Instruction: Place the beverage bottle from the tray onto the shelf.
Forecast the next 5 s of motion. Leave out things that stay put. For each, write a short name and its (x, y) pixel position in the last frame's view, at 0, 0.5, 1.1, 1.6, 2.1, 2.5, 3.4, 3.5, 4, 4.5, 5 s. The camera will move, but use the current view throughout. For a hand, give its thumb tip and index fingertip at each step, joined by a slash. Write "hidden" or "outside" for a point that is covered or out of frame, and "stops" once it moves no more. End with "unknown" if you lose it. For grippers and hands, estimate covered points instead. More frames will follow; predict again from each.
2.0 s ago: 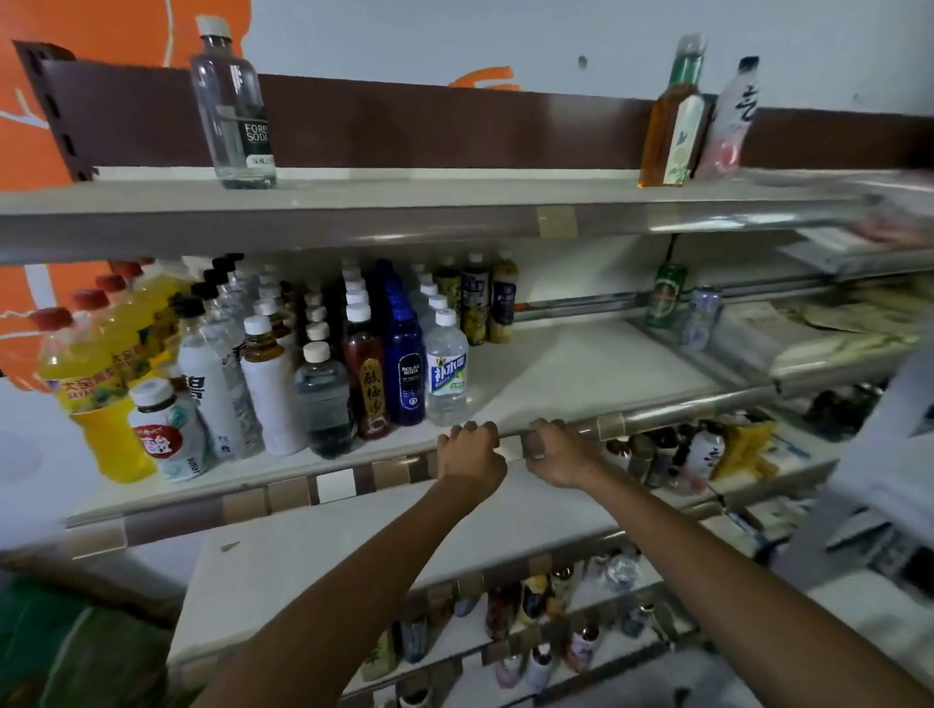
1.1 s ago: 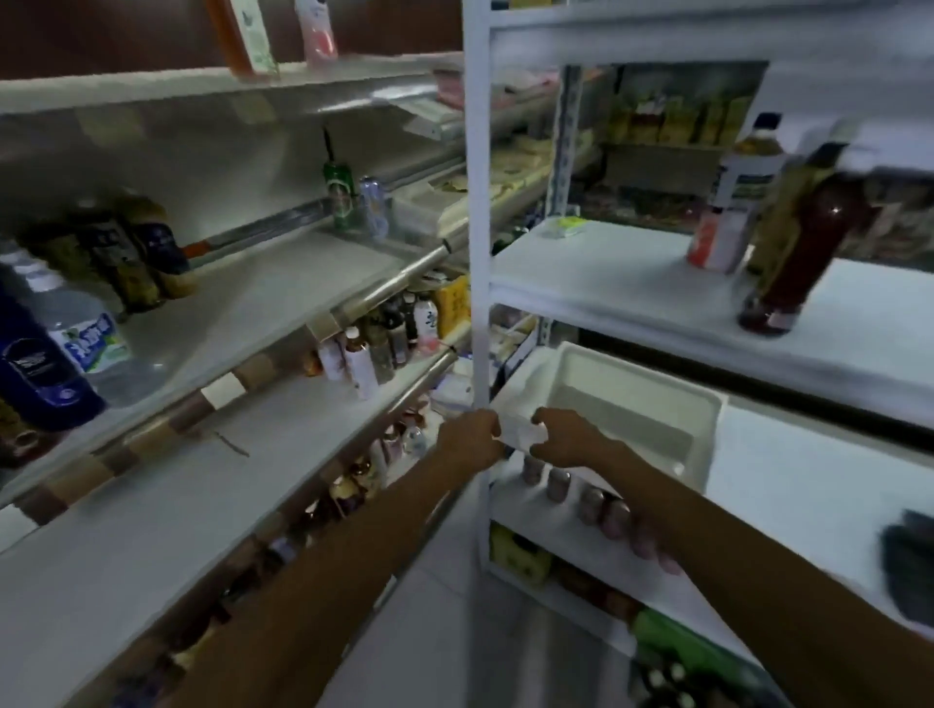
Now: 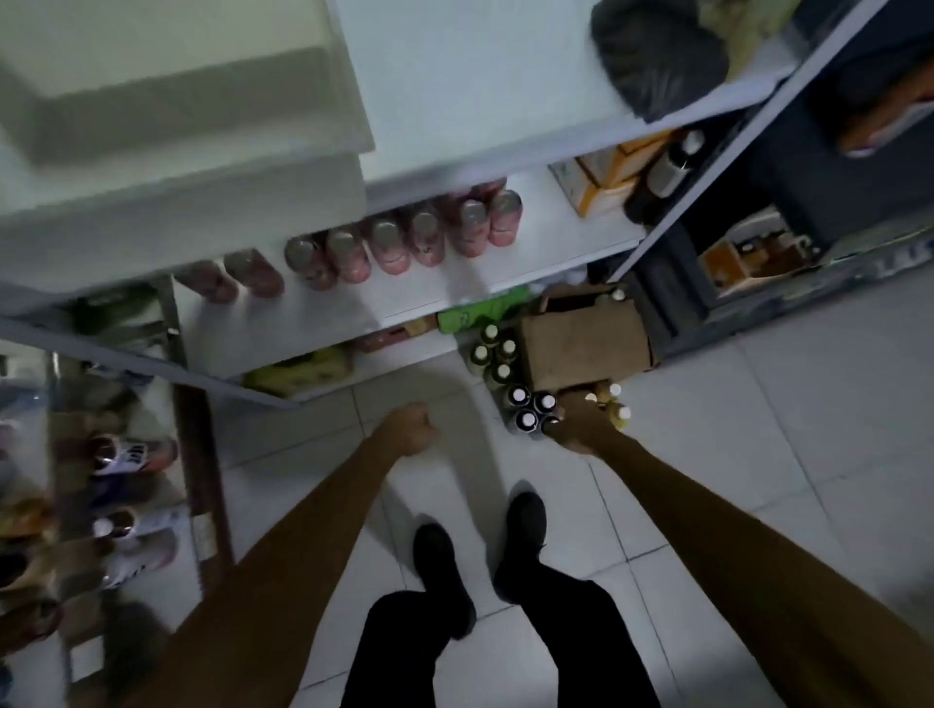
yellow-label tea bottle: (479, 358) (479, 358) (478, 364) (449, 363) (459, 372) (470, 379) (591, 349) (620, 317) hidden hidden hidden
yellow-label tea bottle: (501, 377) (501, 377) (499, 379) (487, 384) (507, 373) (521, 381) (675, 380) (737, 352) hidden hidden hidden
left hand: (433, 431)/(425, 431) (464, 407)/(460, 400) (486, 363)/(469, 351) (461, 357)/(445, 338) (473, 352)/(468, 344) (479, 350)/(482, 345) (599, 272)/(612, 309) (616, 220)/(639, 265) unknown
right hand: (544, 424)/(555, 419) (508, 383)/(515, 382) (501, 381)/(506, 358) (485, 386)/(494, 367) (514, 339)/(500, 335) (525, 335)/(508, 357) (674, 293)/(619, 314) (722, 239)/(649, 262) unknown

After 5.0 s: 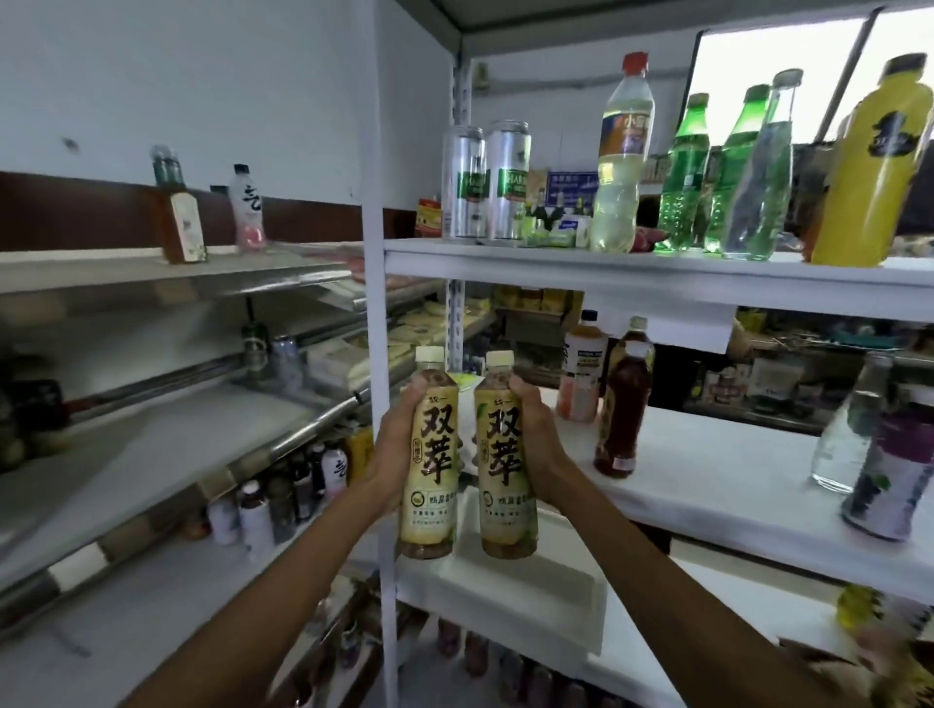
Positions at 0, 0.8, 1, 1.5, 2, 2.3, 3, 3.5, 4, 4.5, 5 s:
yellow-label tea bottle: (429, 455) (139, 456) (115, 450) (112, 419) (56, 406) (15, 393) (29, 413) outside outside outside outside
yellow-label tea bottle: (505, 457) (235, 436) (204, 433) (179, 406) (130, 403) (102, 396) (101, 411) (101, 410) (98, 415) (23, 420) outside
left hand: (432, 378)/(462, 400) (158, 397)/(158, 408) (139, 444)/(117, 422) (124, 420)/(80, 412) (81, 427)/(10, 420) (46, 407)/outside (52, 474)/(40, 487) outside (5, 472)/outside (73, 516)/(57, 509) (71, 526)/(63, 509)
right hand: (504, 379)/(478, 408) (226, 362)/(215, 396) (190, 360)/(173, 395) (144, 392)/(169, 376) (111, 421)/(127, 379) (75, 414)/(96, 375) (78, 434)/(89, 390) (76, 433)/(90, 396) (93, 462)/(104, 434) (40, 465)/(40, 437) outside

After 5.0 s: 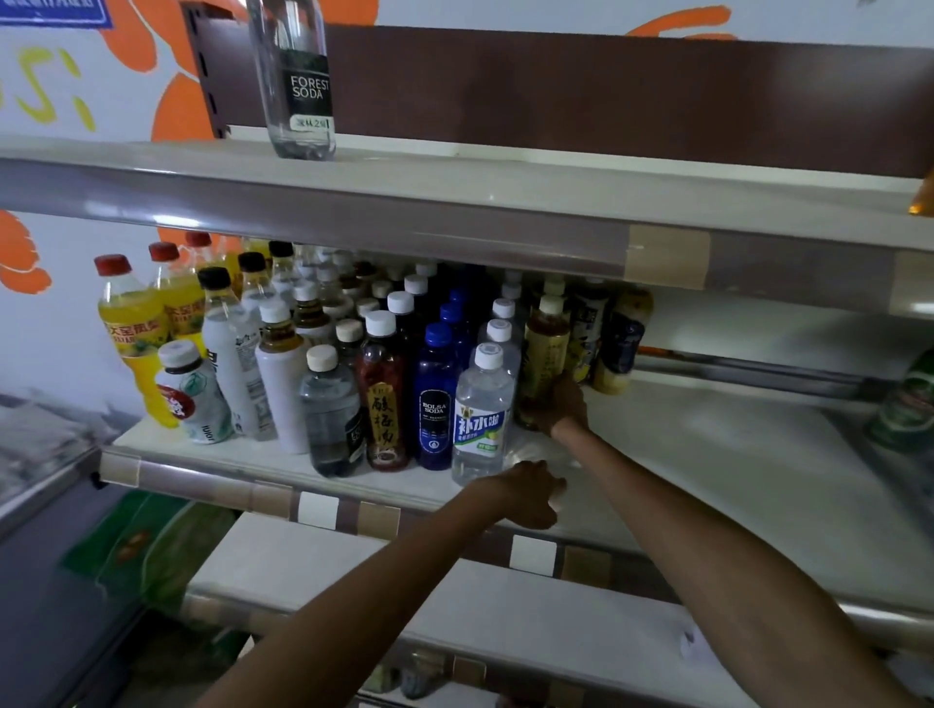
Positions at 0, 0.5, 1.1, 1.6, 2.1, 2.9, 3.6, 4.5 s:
left hand: (551, 505)/(560, 473) (548, 507)/(561, 474) (575, 510)/(568, 488) (581, 612)/(583, 537) outside outside unknown
right hand: (513, 399)/(552, 376) (517, 409)/(559, 372) (607, 485)/(629, 459) (697, 682)/(707, 650) outside unknown

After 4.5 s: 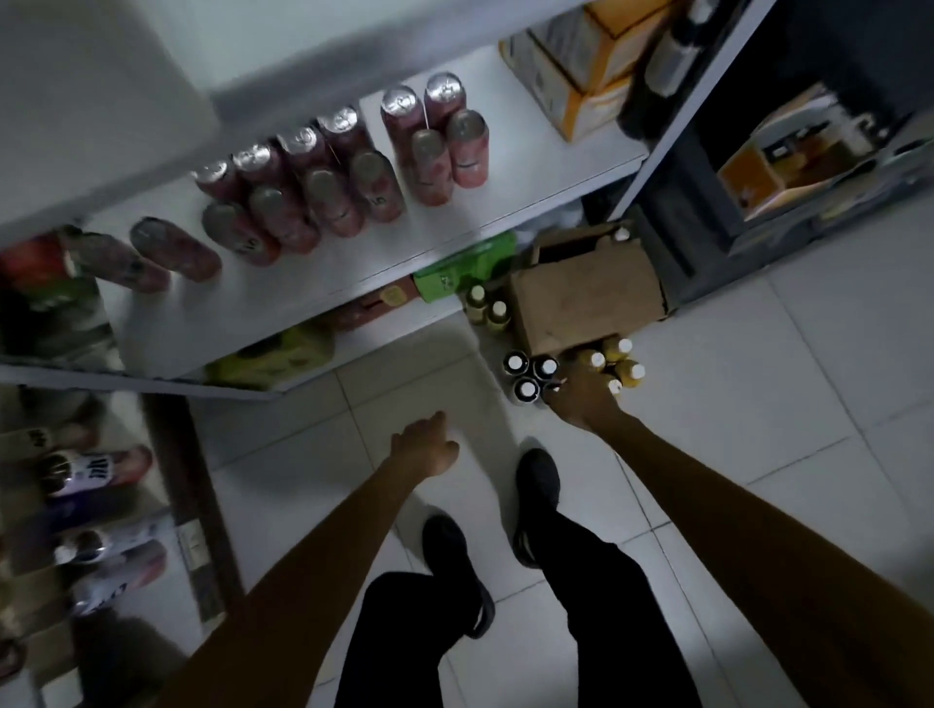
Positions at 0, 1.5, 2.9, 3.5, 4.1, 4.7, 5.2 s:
yellow-label tea bottle: (476, 304) (448, 332) (409, 367) (434, 364) (470, 352) (533, 342) hidden
yellow-label tea bottle: (498, 317) (494, 319) (456, 317) (481, 328) (506, 327) (628, 377) hidden
left hand: (452, 441)/(439, 419) (459, 331)/(444, 310) (413, 330)/(417, 318) (428, 326)/(444, 323) (459, 311)/(483, 325) (517, 255)/(535, 299) unknown
right hand: (546, 393)/(557, 393) (499, 330)/(494, 295) (452, 299)/(450, 299) (467, 305)/(468, 302) (498, 297)/(495, 295) (648, 307)/(621, 318) unknown

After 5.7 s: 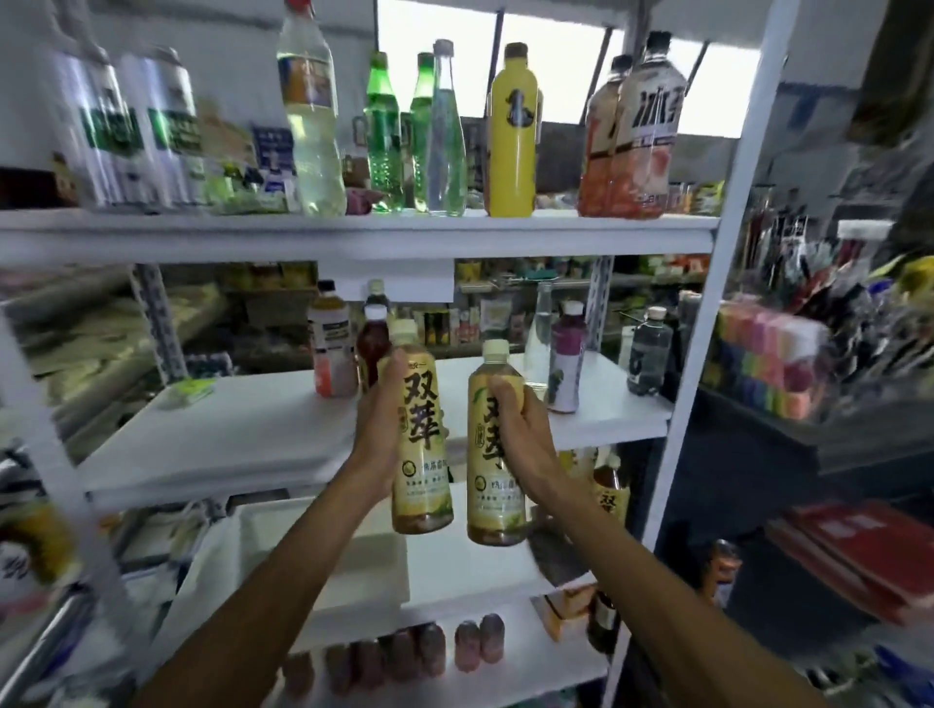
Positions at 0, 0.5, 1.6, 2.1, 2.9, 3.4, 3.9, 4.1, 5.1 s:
yellow-label tea bottle: (416, 429) (227, 473) outside outside outside outside outside outside hidden
yellow-label tea bottle: (496, 445) (319, 452) outside outside outside outside outside outside outside
left hand: (412, 357)/(432, 381) (202, 384)/(245, 411) outside outside outside outside outside outside outside
right hand: (494, 377)/(486, 391) (292, 374)/(288, 402) outside outside outside outside outside outside outside

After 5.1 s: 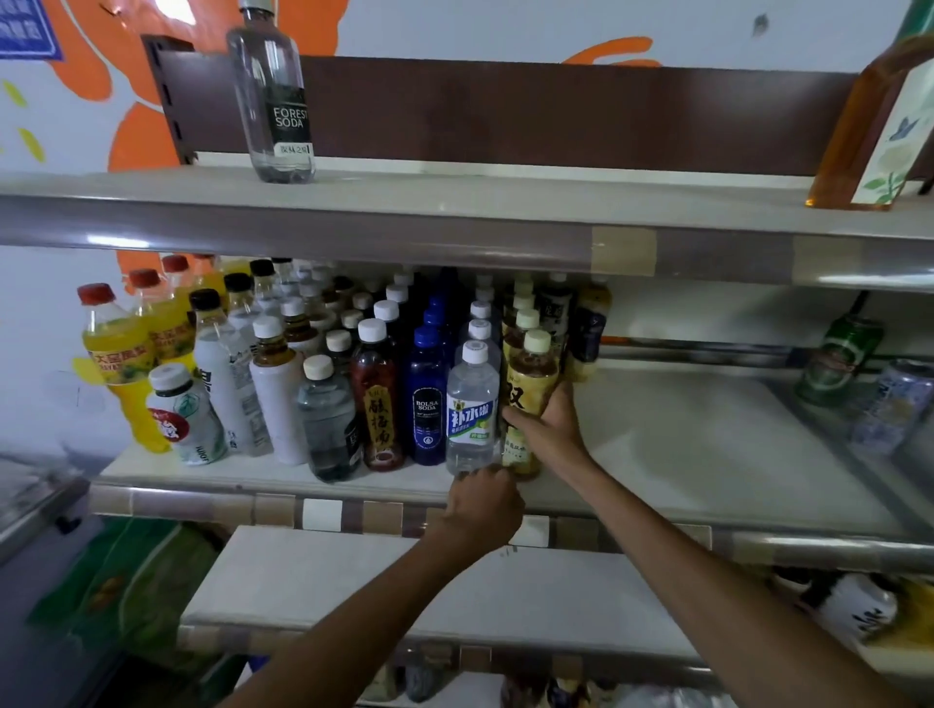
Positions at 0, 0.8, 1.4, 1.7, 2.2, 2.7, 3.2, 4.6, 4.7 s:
left hand: (517, 488)/(510, 488) (501, 464)/(503, 457) (528, 495)/(523, 481) (573, 581)/(573, 561) outside unknown
right hand: (502, 410)/(536, 379) (507, 461)/(532, 425) (580, 521)/(590, 475) (620, 620)/(631, 569) outside unknown

